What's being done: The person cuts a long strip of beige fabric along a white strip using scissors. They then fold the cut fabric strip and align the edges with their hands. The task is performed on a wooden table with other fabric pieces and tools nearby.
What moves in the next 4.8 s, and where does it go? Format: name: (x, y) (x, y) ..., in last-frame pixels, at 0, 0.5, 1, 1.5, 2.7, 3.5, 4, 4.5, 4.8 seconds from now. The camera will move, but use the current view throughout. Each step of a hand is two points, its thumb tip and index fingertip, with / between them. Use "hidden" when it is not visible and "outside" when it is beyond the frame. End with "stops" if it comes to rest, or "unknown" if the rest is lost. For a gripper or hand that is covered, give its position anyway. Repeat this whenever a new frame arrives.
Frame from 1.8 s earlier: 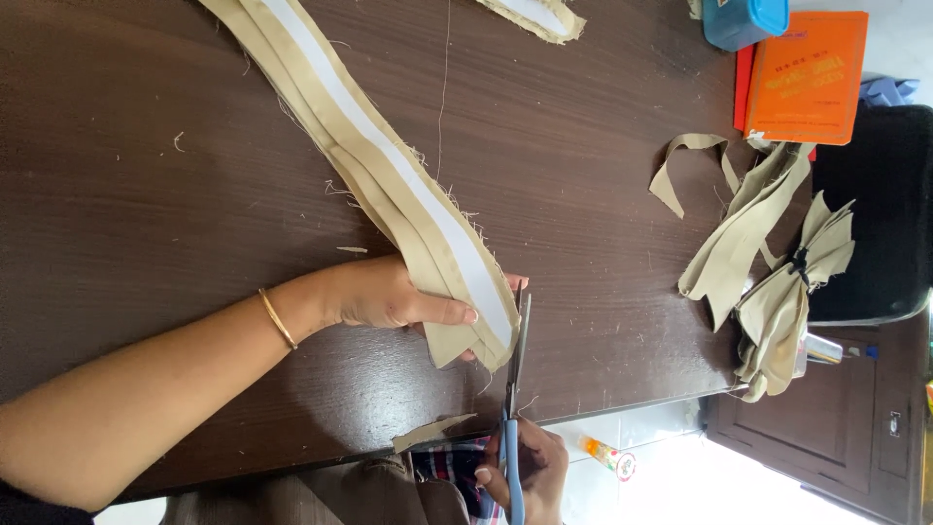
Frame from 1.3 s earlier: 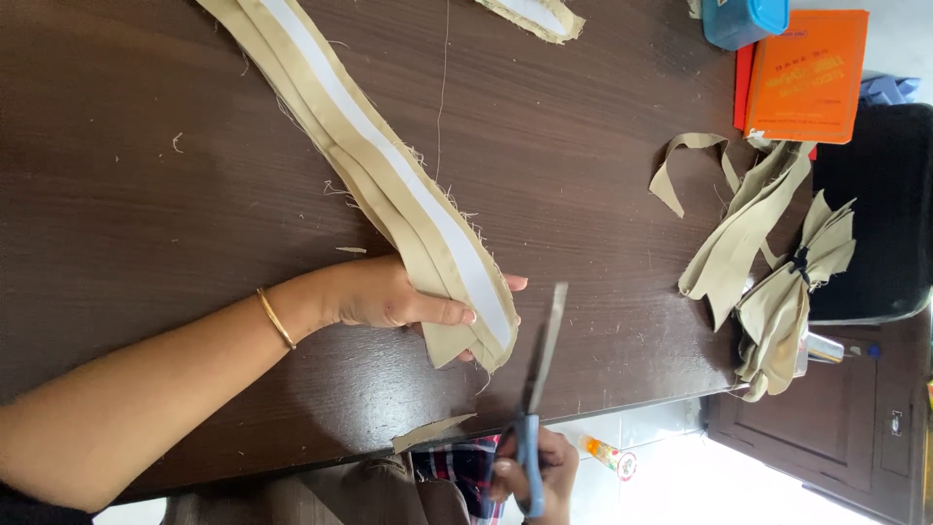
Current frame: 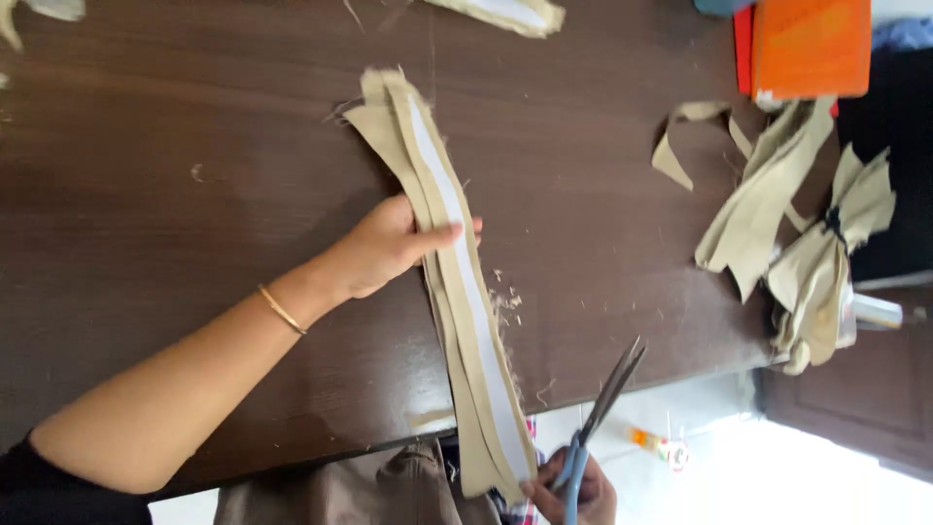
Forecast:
blue-handled scissors: (588, 429) (549, 394) (527, 422) (530, 417) (524, 407) (527, 382) (524, 392) (522, 384) (518, 379)
beige fabric strip with white band: (455, 284) (484, 223) (487, 216) (488, 218) (487, 214) (492, 212) (488, 222) (493, 240) (493, 243)
left hand: (459, 231)/(476, 219) (483, 282)/(489, 250) (494, 315)/(489, 269) (491, 326)/(517, 263) (493, 323)/(508, 226) (494, 327)/(509, 226) (492, 291)/(503, 244) (497, 319)/(514, 231) (497, 322)/(516, 233)
right hand: (520, 484)/(544, 479) (487, 456)/(505, 439) (478, 501)/(500, 472) (493, 489)/(512, 468) (489, 467)/(506, 458) (483, 444)/(516, 443) (492, 464)/(509, 453) (483, 459)/(514, 458) (470, 446)/(513, 447)

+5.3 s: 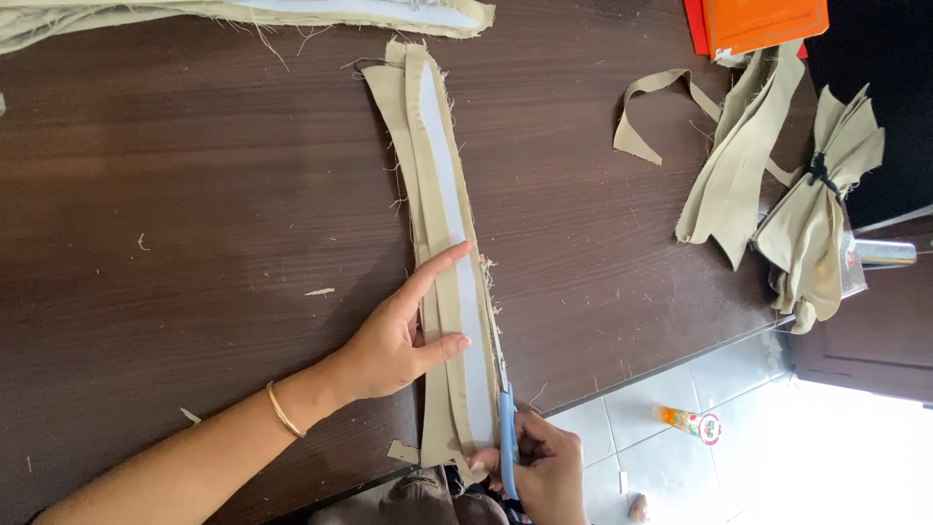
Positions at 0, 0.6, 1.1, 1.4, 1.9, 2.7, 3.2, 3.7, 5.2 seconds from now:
blue-handled scissors: (504, 382) (504, 376) (542, 372) (503, 392) (545, 438) (470, 310) (466, 301) (467, 302) (472, 349)
beige fabric strip with white band: (448, 262) (448, 262) (448, 266) (435, 296) (434, 347) (419, 337) (413, 325) (418, 343) (410, 403)
left hand: (465, 337)/(467, 246) (465, 344)/(470, 246) (465, 348)/(468, 250) (448, 307)/(439, 228) (418, 271)/(412, 203) (408, 269)/(399, 191) (405, 262)/(395, 188) (413, 277)/(400, 194) (400, 266)/(405, 210)
right hand: (462, 452)/(496, 456) (464, 448)/(505, 448) (489, 440)/(505, 407) (468, 465)/(507, 453) (517, 507)/(526, 484) (434, 394)/(477, 370) (429, 376)/(473, 370) (433, 384)/(469, 359) (445, 429)/(486, 421)

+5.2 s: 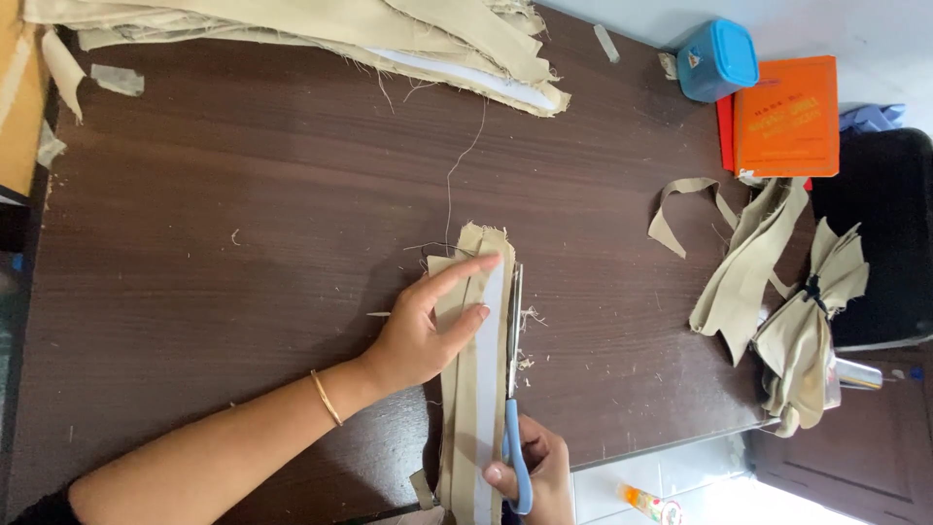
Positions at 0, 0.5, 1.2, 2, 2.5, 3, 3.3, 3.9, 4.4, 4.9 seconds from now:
blue-handled scissors: (512, 394) (531, 393) (537, 404) (532, 404) (530, 402) (530, 402) (531, 400) (542, 393) (549, 392) (554, 396)
beige fabric strip with white band: (474, 435) (478, 462) (483, 467) (479, 465) (477, 465) (475, 465) (476, 464) stops
left hand: (484, 306)/(498, 259) (501, 341)/(521, 298) (504, 353)/(527, 314) (501, 351)/(525, 306) (502, 349)/(525, 306) (500, 350)/(524, 304) (500, 348)/(524, 299) (503, 354)/(530, 310) stops
right hand: (479, 466)/(512, 466) (511, 481)/(508, 449) (513, 489)/(517, 468) (505, 487)/(521, 475) (502, 482)/(523, 470) (499, 472)/(520, 469) (490, 457)/(517, 467) (515, 471)/(520, 447) (518, 464)/(531, 450) (526, 464)/(541, 457)

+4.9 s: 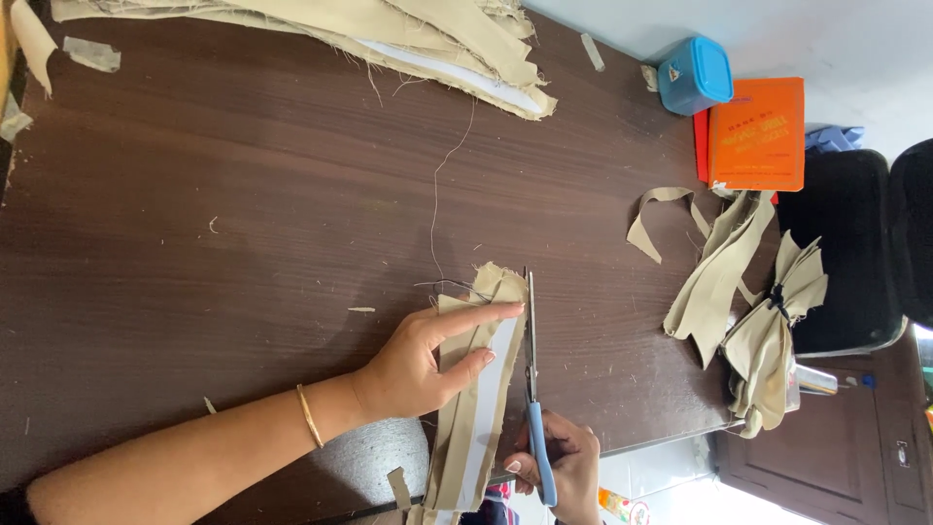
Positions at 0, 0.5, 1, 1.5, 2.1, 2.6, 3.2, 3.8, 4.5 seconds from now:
blue-handled scissors: (534, 394) (562, 402) (579, 378) (569, 376) (567, 372) (584, 375) (605, 371) (626, 372) (621, 368)
left hand: (490, 353)/(517, 309) (489, 355)/(518, 313) (491, 364)/(526, 330) (490, 364)/(525, 328) (491, 365)/(524, 327) (495, 367)/(528, 330) (494, 369)/(531, 335) (492, 372)/(532, 341) (497, 378)/(538, 351)
right hand: (506, 461)/(519, 455) (546, 483)/(544, 460) (585, 467)/(589, 436) (565, 464)/(578, 433) (563, 455)/(576, 430) (581, 452)/(605, 435) (612, 443)/(642, 435) (636, 441)/(668, 437) (637, 454)/(669, 425)

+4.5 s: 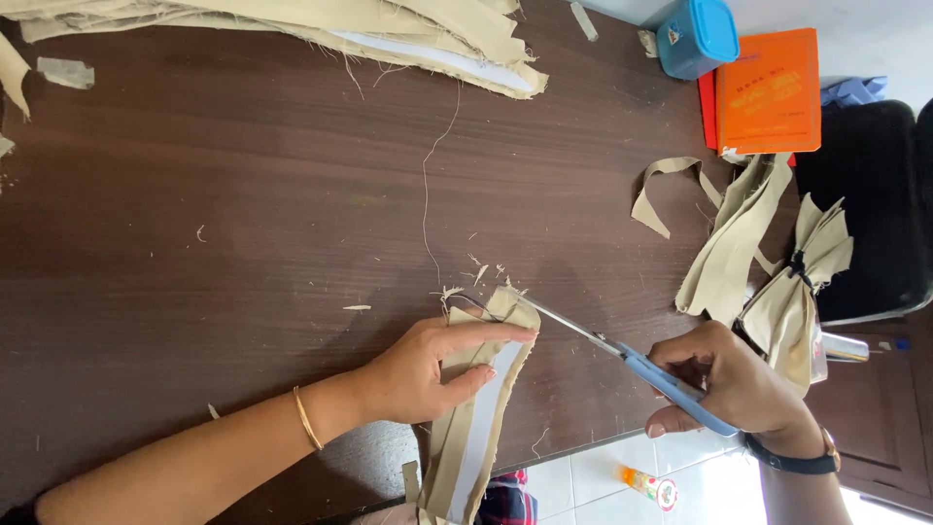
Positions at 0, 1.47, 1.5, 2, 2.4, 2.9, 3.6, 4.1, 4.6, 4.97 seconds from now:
blue-handled scissors: (620, 350) (513, 263) (525, 259) (640, 223) stops
beige fabric strip with white band: (461, 475) (462, 406) (463, 403) (457, 415) (457, 410) (461, 414) (453, 403) (505, 306) (532, 301) (548, 303)
left hand: (490, 368)/(530, 338) (427, 243)/(422, 214) (427, 242)/(419, 210) (435, 257)/(435, 245) (456, 255)/(461, 242) (456, 257)/(464, 244) (439, 252)/(459, 215) (394, 218)/(390, 174) (396, 209)/(389, 178) (406, 216)/(398, 198)
right hand: (643, 437)/(676, 406) (492, 328)/(520, 320) (504, 319)/(540, 316) (647, 280)/(645, 260) (543, 187)/(566, 145) (480, 373)/(446, 339) (479, 443)/(511, 408) (500, 349)/(502, 282) (410, 234)/(418, 198) (428, 233)/(423, 210)

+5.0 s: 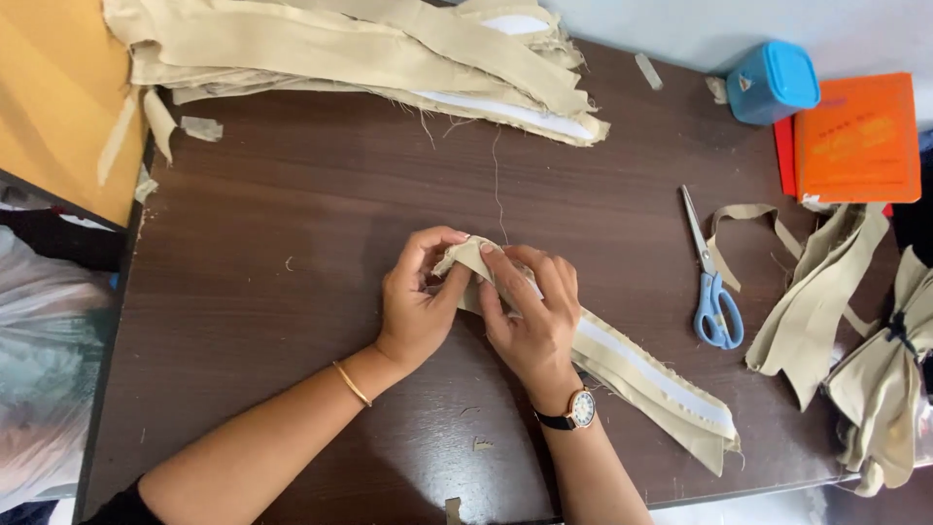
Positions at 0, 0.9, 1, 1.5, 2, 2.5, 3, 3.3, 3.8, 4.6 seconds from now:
beige fabric strip with white band: (601, 350) (616, 364) (617, 365) (625, 368) (584, 409) (569, 406) (569, 396) (578, 396) (567, 395) (557, 341)
left hand: (467, 257)/(461, 240) (478, 264)/(484, 251) (480, 264)/(486, 252) (486, 273)/(491, 267) (497, 288)/(496, 297) (504, 294)/(506, 296) (494, 296)/(511, 291) (490, 281)/(512, 277) (494, 290)/(512, 278) (486, 275)/(491, 287)
right hand: (486, 274)/(483, 253) (503, 270)/(490, 260) (504, 270)/(489, 261) (520, 270)/(502, 272) (518, 293)/(516, 308) (519, 271)/(512, 286) (520, 287)/(525, 282) (541, 271)/(539, 252) (542, 271)/(544, 278) (538, 428)/(528, 447)

